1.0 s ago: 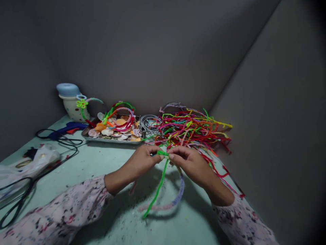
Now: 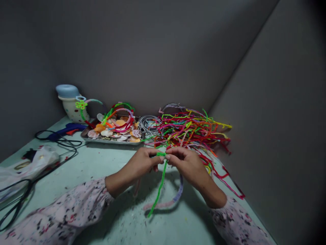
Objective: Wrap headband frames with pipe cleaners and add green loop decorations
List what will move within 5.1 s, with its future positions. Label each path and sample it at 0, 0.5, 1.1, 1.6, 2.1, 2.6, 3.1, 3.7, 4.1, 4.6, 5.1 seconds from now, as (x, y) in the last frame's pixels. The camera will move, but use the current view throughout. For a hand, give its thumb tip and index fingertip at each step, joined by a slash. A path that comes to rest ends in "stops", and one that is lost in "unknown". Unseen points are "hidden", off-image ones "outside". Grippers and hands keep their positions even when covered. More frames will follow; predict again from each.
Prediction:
pastel fuzzy headband: (181, 177) (181, 175) (182, 175) (181, 175) (182, 174) (181, 168) (182, 165) (179, 166) (174, 168) (173, 171) (177, 176)
green pipe cleaner: (164, 170) (165, 170) (163, 170) (163, 169) (164, 170) (165, 170) (165, 167) (166, 166) (168, 165) (164, 160) (165, 155)
right hand: (167, 156)/(165, 153) (169, 157)/(168, 159) (169, 155)/(166, 155) (168, 155)/(169, 154) (169, 156)/(170, 156) (171, 150)/(168, 152) (166, 165)/(168, 166) (167, 162)/(165, 161) (169, 161)/(167, 159) stops

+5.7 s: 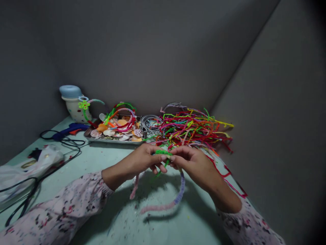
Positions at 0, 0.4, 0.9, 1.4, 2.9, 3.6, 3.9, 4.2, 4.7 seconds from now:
pastel fuzzy headband: (182, 174) (183, 179) (182, 174) (182, 174) (181, 170) (182, 167) stops
green pipe cleaner: (166, 154) (164, 157) (166, 155) (167, 156) (168, 160) (169, 159) (170, 160) stops
left hand: (170, 157)/(173, 160) (173, 164)/(173, 168) (171, 158)/(172, 161) (172, 158)/(172, 161) (169, 156)/(170, 159) (168, 153)/(168, 157) (168, 153)/(169, 156) (168, 155)/(169, 158) (169, 156)/(170, 158)
right hand: (171, 157)/(169, 156) (169, 157)/(167, 157) (172, 152)/(170, 153) (171, 159)/(171, 157) (173, 158)/(172, 162) (170, 159)/(168, 163) stops

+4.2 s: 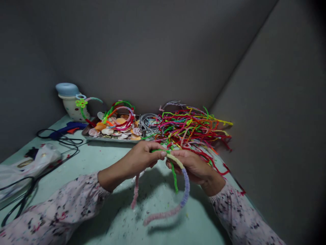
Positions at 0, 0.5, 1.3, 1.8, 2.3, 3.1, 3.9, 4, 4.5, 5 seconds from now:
pastel fuzzy headband: (182, 167) (183, 168) (183, 166) (182, 166) (179, 169) (175, 173) (177, 173) (177, 174) (182, 178) (183, 181)
green pipe cleaner: (171, 161) (170, 161) (169, 159) (167, 153) (166, 154) (165, 157) (165, 155) (164, 155) (165, 153) (162, 153)
right hand: (170, 160)/(168, 164) (169, 161)/(167, 164) (168, 160)/(166, 161) (168, 161)/(169, 164) (171, 159)/(171, 159) (167, 157)/(168, 160) (168, 158)/(166, 157) (168, 157)/(166, 156) (170, 158)/(168, 151) (170, 158)/(169, 153)

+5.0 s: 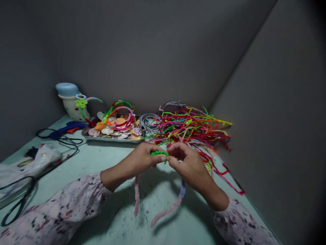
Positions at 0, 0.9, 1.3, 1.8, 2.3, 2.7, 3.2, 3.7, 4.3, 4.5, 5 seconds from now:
pastel fuzzy headband: (183, 181) (179, 163) (178, 163) (179, 163) (177, 163) (176, 167) (175, 170) (176, 174) (176, 176) (177, 172) (178, 168)
left hand: (167, 158)/(168, 160) (164, 151)/(163, 154) (163, 151)/(164, 153) (163, 152)/(164, 152) (163, 151)/(163, 153) (163, 155)/(164, 159) (163, 158)/(166, 160) (164, 160)/(167, 163) (167, 164)/(169, 167) (167, 161)/(168, 162) (165, 157)/(168, 156)
right hand: (170, 158)/(168, 153) (166, 160)/(166, 162) (163, 162)/(164, 165) (164, 163)/(167, 166) (166, 161)/(168, 162) (171, 159)/(169, 160) (169, 159)/(167, 161) (168, 161)/(169, 160) (170, 165)/(172, 161) (169, 160)/(171, 158) (171, 158)/(170, 162)

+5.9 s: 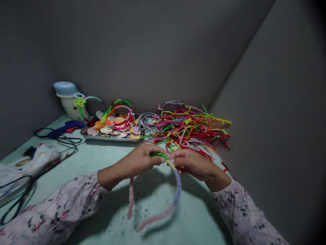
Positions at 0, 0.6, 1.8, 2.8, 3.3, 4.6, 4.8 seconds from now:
pastel fuzzy headband: (175, 171) (172, 173) (172, 169) (168, 170) (171, 168) (177, 164) (175, 165)
green pipe cleaner: (160, 154) (160, 157) (159, 153) (158, 151) (159, 150) (163, 144) (163, 145)
left hand: (167, 160)/(169, 162) (165, 162)/(167, 164) (163, 158)/(165, 160) (160, 155)/(162, 157) (161, 154)/(165, 157) (160, 148)/(160, 147) (160, 148)/(159, 146)
right hand: (170, 163)/(170, 166) (168, 163)/(167, 163) (174, 168)/(168, 162) (166, 164)/(167, 160) (168, 161)/(165, 160) (168, 152)/(166, 148) (166, 152)/(165, 147)

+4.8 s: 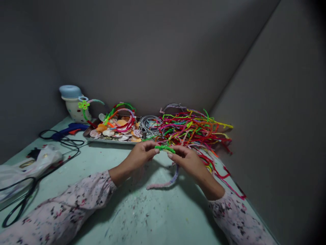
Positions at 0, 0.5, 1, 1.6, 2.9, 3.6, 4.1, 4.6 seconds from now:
left hand: (162, 151)/(161, 149) (161, 155)/(161, 150) (160, 152)/(159, 151) (161, 152)/(161, 149) (163, 155)/(167, 152) (163, 154)/(166, 153) (164, 156)/(166, 156) (164, 156)/(166, 157)
right hand: (168, 155)/(167, 150) (168, 155)/(166, 152) (167, 155)/(166, 153) (171, 149)/(167, 150) (170, 155)/(167, 155) (171, 155)/(167, 156) (171, 159)/(170, 158) (170, 161)/(169, 158)

